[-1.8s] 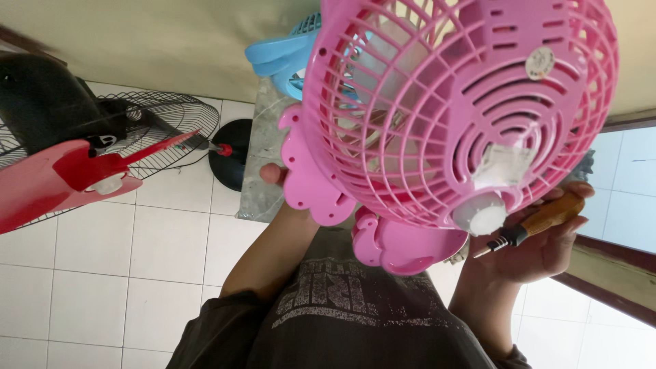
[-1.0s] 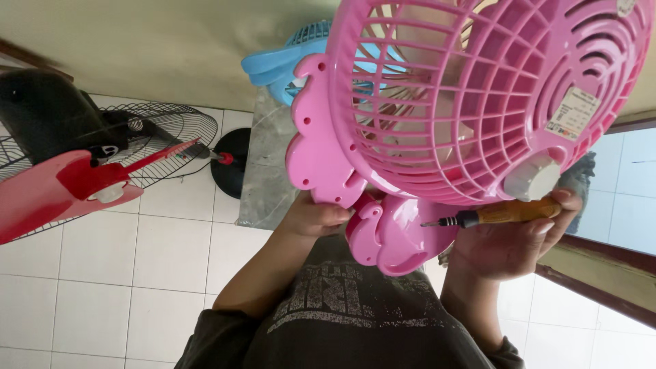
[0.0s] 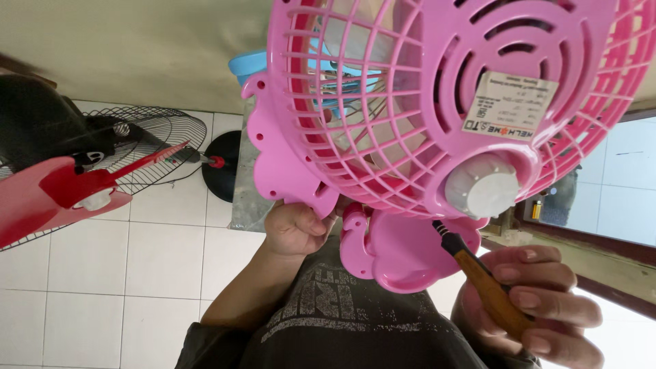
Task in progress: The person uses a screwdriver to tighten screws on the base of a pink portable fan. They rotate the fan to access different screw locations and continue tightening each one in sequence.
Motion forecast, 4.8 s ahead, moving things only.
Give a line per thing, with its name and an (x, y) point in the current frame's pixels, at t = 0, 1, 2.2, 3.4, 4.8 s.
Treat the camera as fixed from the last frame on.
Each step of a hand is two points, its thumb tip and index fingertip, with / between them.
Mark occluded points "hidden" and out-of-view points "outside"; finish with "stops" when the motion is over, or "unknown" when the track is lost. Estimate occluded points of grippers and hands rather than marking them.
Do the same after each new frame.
pink portable fan: (441, 113) (431, 119) (427, 111) stops
orange and black screwdriver: (484, 285) (457, 266) (443, 254) (472, 250) (469, 253)
left hand: (317, 226)/(328, 169) (313, 241)/(321, 177) (319, 237)/(330, 174) (322, 240)/(328, 197) (321, 237)/(337, 176)
right hand: (488, 308)/(543, 329) (437, 284)/(492, 291) (426, 285)/(465, 280) (481, 271)/(508, 267) (462, 291)/(477, 283)

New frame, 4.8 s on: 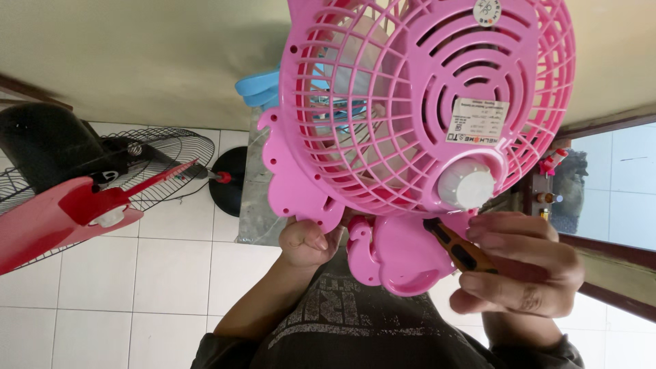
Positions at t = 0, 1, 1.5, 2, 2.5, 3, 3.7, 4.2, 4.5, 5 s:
orange and black screwdriver: (459, 248) (452, 242) (462, 251) (492, 264) (475, 251) (457, 239) (436, 240) (455, 248) (463, 252) (512, 271)
left hand: (319, 243)/(333, 182) (315, 239)/(332, 180) (310, 240)/(328, 173) (304, 240)/(330, 166) (307, 241)/(323, 187) (313, 241)/(327, 179) (317, 243)/(347, 186) (319, 243)/(349, 189) (313, 242)/(333, 179) (305, 238)/(331, 171)
right hand: (454, 285)/(468, 276) (459, 271)/(464, 264) (451, 276)/(477, 282) (501, 271)/(547, 290) (471, 275)/(503, 276) (448, 272)/(499, 257) (418, 262)/(453, 254) (472, 273)/(490, 262) (455, 263)/(512, 264) (557, 300)/(555, 263)

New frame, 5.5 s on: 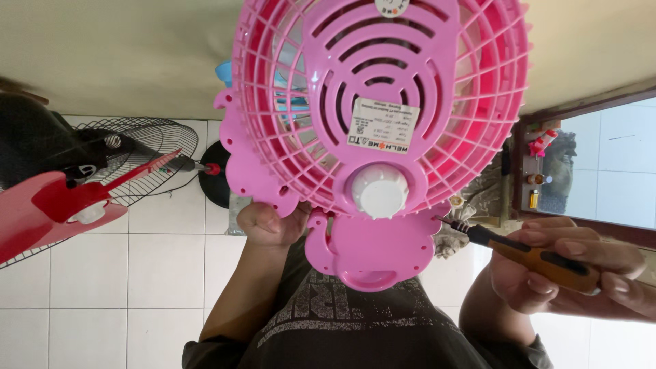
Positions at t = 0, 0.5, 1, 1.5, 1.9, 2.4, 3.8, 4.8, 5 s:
pink portable fan: (374, 118) (384, 122) (372, 140) (375, 162) (360, 164) (355, 172) (353, 159) stops
orange and black screwdriver: (528, 256) (488, 228) (442, 209) (424, 223) (401, 210) (390, 218) (354, 210) (346, 203) (345, 202)
left hand: (273, 216)/(294, 149) (272, 218)/(290, 151) (277, 197)/(314, 165) (298, 184)/(319, 166) (294, 182)/(310, 179) (298, 190)/(312, 188) (331, 200)/(288, 172) stops
right hand: (543, 271)/(592, 264) (520, 240)/(568, 230) (467, 198)/(467, 187) (440, 211)/(437, 200) (414, 203)/(414, 195) (403, 206)/(402, 201) (355, 215)/(364, 208) (347, 208)/(353, 198) (346, 207)/(348, 196)

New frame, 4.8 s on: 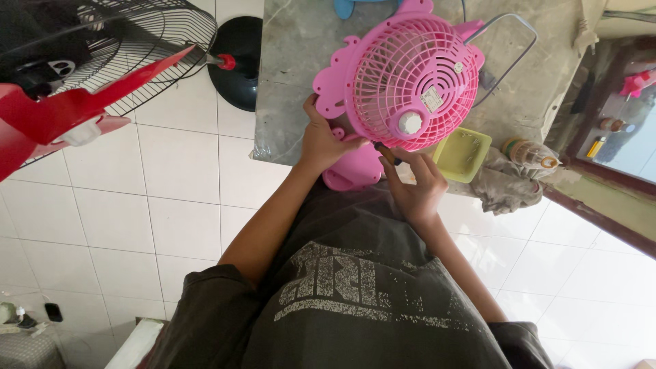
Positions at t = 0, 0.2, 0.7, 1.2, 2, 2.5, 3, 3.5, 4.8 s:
right hand: (387, 160)/(398, 150) (386, 160)/(393, 148) (385, 159)/(400, 153) (384, 163)/(394, 152) (387, 158)/(396, 147) (386, 163)/(387, 157) (389, 161)/(388, 158) (383, 166)/(389, 157) (384, 170)/(385, 161)

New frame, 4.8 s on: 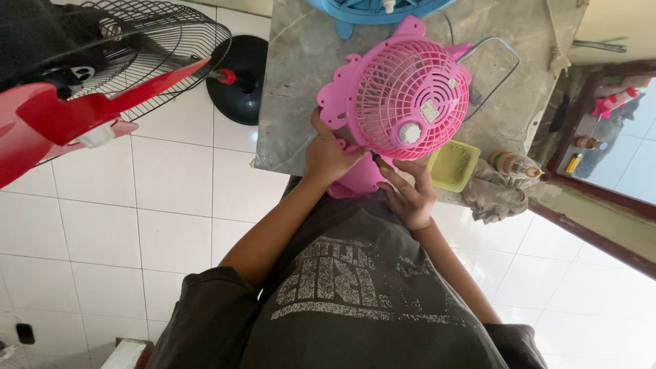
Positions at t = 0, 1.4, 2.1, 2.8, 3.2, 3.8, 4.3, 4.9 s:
orange and black screwdriver: (385, 164) (382, 162) (384, 164) (387, 163) (383, 165) (394, 166) (402, 171) (436, 181)
left hand: (368, 150)/(315, 108) (365, 155)/(342, 107) (364, 153)/(342, 104) (365, 154)/(344, 103) (363, 154)/(342, 103) (364, 154)/(345, 103) (366, 158)/(344, 103) (384, 178)/(347, 112)
right hand: (383, 179)/(384, 169) (386, 173)/(387, 167) (388, 172)/(394, 165) (391, 172)/(396, 163) (381, 180)/(387, 169) (403, 176)/(404, 172) (412, 179)/(418, 172) (445, 189)/(456, 184)

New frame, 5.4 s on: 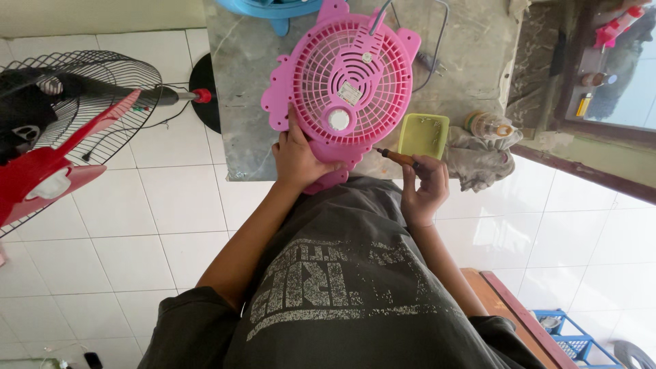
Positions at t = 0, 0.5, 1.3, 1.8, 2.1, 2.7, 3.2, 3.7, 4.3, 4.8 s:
orange and black screwdriver: (399, 158) (421, 139) (342, 154) (334, 154) stops
left hand: (347, 168)/(286, 106) (345, 162)/(287, 106) (329, 147)/(280, 102) stops
right hand: (407, 165)/(417, 158) (430, 149)/(440, 141) (347, 166)/(354, 153) (336, 166)/(342, 154) (333, 164)/(333, 153) (330, 168)/(332, 157) (335, 162)/(345, 150) (332, 169)/(327, 159) (341, 163)/(338, 156) (331, 163)/(343, 155)

